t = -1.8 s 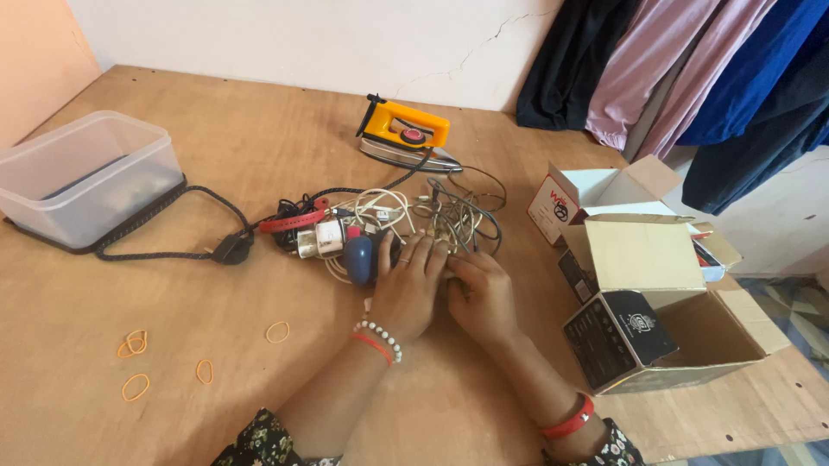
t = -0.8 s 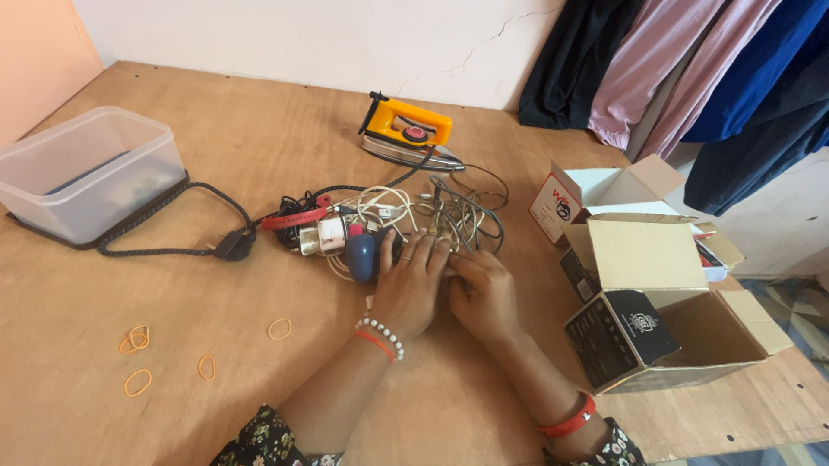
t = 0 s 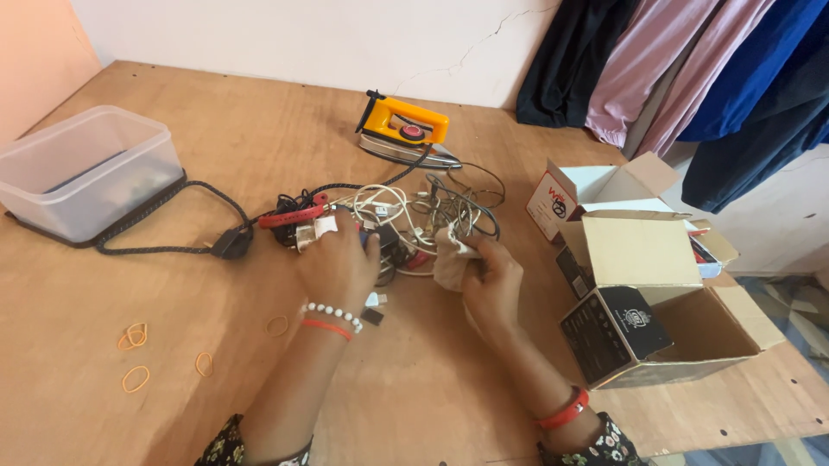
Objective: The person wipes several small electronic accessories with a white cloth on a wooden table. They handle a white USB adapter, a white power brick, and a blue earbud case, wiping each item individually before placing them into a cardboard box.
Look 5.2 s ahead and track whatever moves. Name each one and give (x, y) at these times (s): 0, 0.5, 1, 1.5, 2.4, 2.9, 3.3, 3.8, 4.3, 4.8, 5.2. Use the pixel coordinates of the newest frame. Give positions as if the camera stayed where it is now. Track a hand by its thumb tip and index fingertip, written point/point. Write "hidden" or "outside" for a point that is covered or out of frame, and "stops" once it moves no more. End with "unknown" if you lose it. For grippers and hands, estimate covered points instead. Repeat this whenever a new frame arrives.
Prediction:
white cloth: (449, 259) (439, 303) (417, 288) (419, 287) (426, 306) (429, 299) (438, 276) (412, 279) (423, 281) (434, 277) (433, 274)
small red USB device: (417, 259) (417, 259) hidden hidden (408, 262) (410, 251) (419, 263) (411, 249) (429, 240) hidden hidden
blue earbud case: (365, 242) (356, 238) (346, 245) (328, 260) stops
left hand: (376, 235)/(346, 225) (348, 214)/(336, 217) (398, 261)/(408, 243) (396, 274)/(412, 260) (395, 264)/(411, 237) (414, 257)/(416, 246) (418, 274)/(427, 255) (409, 258)/(410, 250) (415, 248)/(429, 242) (420, 255)/(433, 240) (416, 261)/(429, 236)
right hand: (479, 265)/(466, 239) (433, 263)/(437, 251) (416, 270)/(415, 260) (424, 265)/(425, 236) (411, 275)/(410, 248) (423, 262)/(421, 251) (448, 244)/(446, 234) (417, 271)/(416, 252) (433, 253)/(419, 248) (440, 254)/(428, 251) (432, 254)/(424, 246)

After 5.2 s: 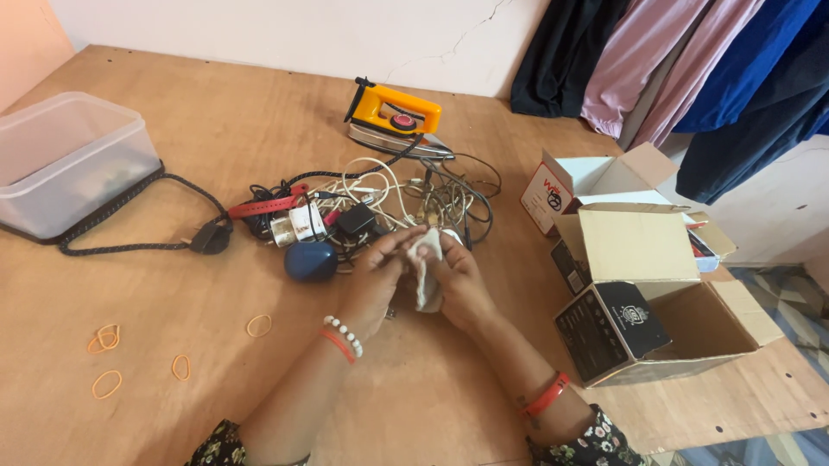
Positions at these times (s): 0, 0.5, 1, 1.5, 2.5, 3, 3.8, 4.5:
white cloth: (426, 269) (440, 267) (435, 270) (436, 267) (422, 281) (430, 278) (420, 291) (422, 282)
left hand: (409, 256)/(422, 229) (430, 259)/(433, 239) (422, 251)/(402, 229) (426, 268)/(408, 221) (407, 259)/(406, 239) (413, 257)/(420, 250) (414, 247)/(423, 244) (419, 252)/(428, 253)
right hand: (425, 248)/(416, 240) (440, 237)/(424, 249) (434, 246)/(425, 243) (442, 238)/(429, 230) (424, 255)/(417, 237) (428, 253)/(427, 239) (420, 256)/(420, 245) (433, 242)/(426, 246)

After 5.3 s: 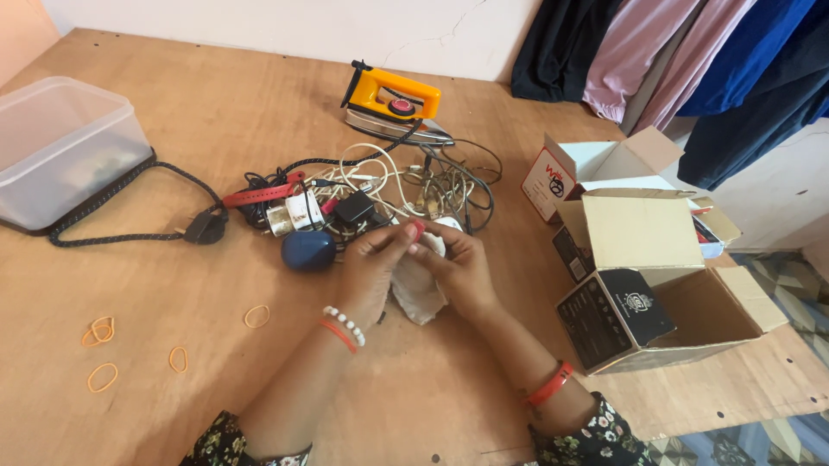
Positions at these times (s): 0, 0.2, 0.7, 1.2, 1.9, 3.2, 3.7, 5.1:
white cloth: (418, 281) (416, 285) (430, 296) (440, 303) (426, 280) (418, 247) (423, 249) (416, 236)
small red USB device: (416, 229) (423, 227) (423, 228) (730, 319) hidden hidden hidden hidden
left hand: (406, 234)/(417, 231) (417, 235)/(423, 226) (425, 238)/(428, 224) (721, 330)/(718, 316) (387, 301)/(403, 270) (410, 238)/(417, 235) (415, 245)/(420, 232) (404, 232)/(408, 223)
right hand: (413, 250)/(410, 227) (418, 241)/(410, 229) (424, 242)/(416, 249) (422, 254)/(420, 239) (441, 276)/(428, 229) (430, 240)/(427, 232) (437, 244)/(429, 234) (425, 233)/(428, 224)

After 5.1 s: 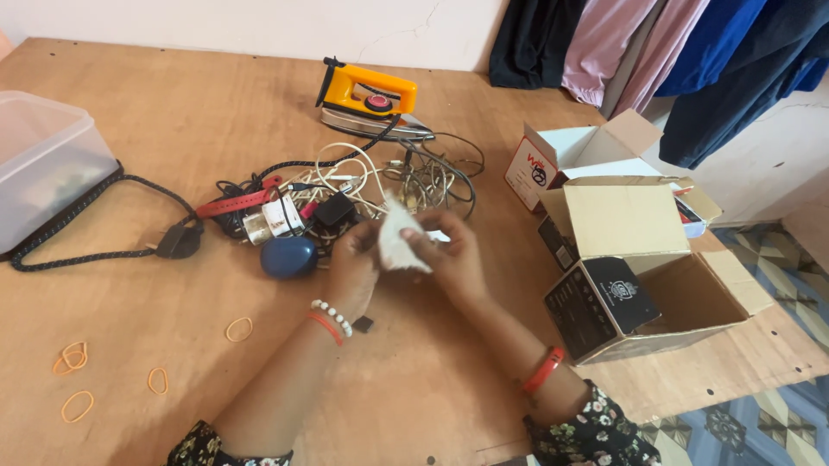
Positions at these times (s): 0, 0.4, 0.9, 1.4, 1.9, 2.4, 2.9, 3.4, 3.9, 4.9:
white cloth: (400, 238) (399, 250) (403, 250) (410, 237) (413, 244) (404, 241) (403, 247) (405, 246) (389, 242) (422, 229)
left hand: (388, 234)/(392, 225) (388, 236)/(396, 228) (399, 241)/(405, 231) (404, 245)/(414, 232) (407, 252)/(415, 239) (398, 246)/(394, 228) (388, 255)/(397, 225) (398, 251)/(401, 233) (521, 278)/(559, 251) (355, 182)/(359, 181)
right hand: (408, 234)/(412, 225) (403, 247)/(404, 227) (412, 241)/(409, 232) (423, 227)/(414, 241) (425, 232)/(417, 246) (410, 242)/(408, 229) (414, 237)/(407, 254) (415, 231)/(403, 248) (411, 234)/(408, 245) (431, 219)/(427, 235)

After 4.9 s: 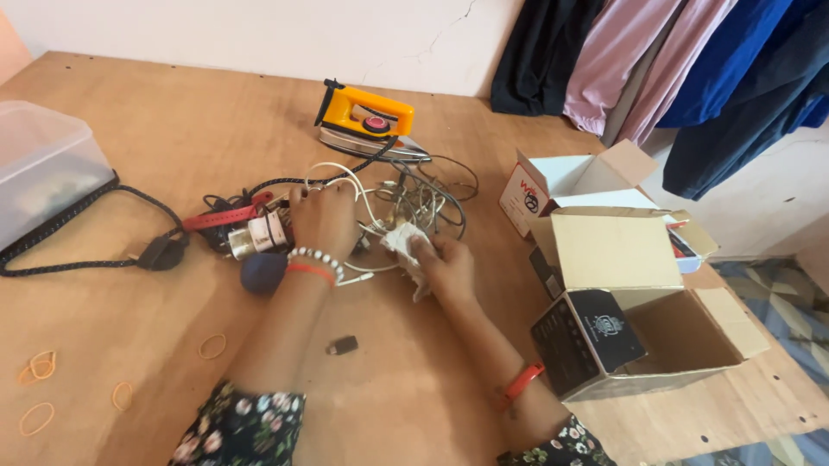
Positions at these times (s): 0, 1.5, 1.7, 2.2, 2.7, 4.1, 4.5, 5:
white cloth: (408, 250) (385, 260) (393, 261) (405, 269) (389, 275) (388, 275) (400, 271) (390, 269)
left hand: (343, 201)/(348, 200) (384, 273)/(388, 255) (386, 271)/(388, 259) (391, 279)/(394, 253) (375, 270)/(373, 242) (375, 267)/(379, 247) (380, 266)/(387, 250) (380, 269)/(377, 245)
right hand: (417, 240)/(414, 256) (396, 252)/(390, 258) (402, 250)/(392, 256) (410, 243)/(399, 254) (390, 263)/(381, 256) (389, 269)/(390, 261) (404, 254)/(395, 256) (395, 255)/(387, 257)

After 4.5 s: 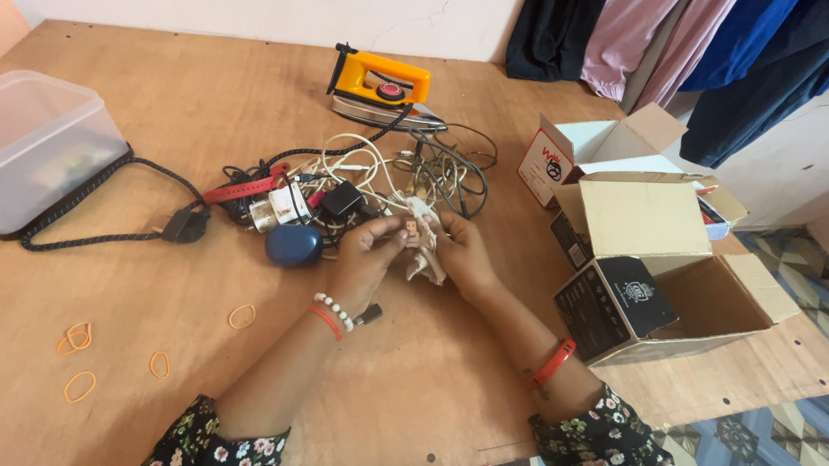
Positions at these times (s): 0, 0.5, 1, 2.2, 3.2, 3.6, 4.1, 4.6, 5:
white cloth: (425, 241) (416, 239) (417, 233) (419, 234) (413, 230) (411, 231) (432, 220) (419, 224) (477, 177)
small white USB connector: (412, 230) hidden hidden (396, 221) hidden hidden (406, 221) hidden hidden
left hand: (405, 235)/(411, 219) (405, 239)/(401, 215) (394, 227)/(397, 210) (396, 223)/(400, 217) (402, 228)/(399, 214) (394, 227)/(394, 215) (402, 211)/(404, 208) (724, 286)/(741, 275) (559, 220)/(551, 205)
right hand: (429, 223)/(419, 226) (420, 224)/(412, 227) (424, 232)/(415, 213) (417, 226)/(410, 223) (417, 226)/(414, 216) (405, 237)/(407, 214) (433, 221)/(434, 222) (420, 233)/(425, 228) (477, 191)/(479, 198)

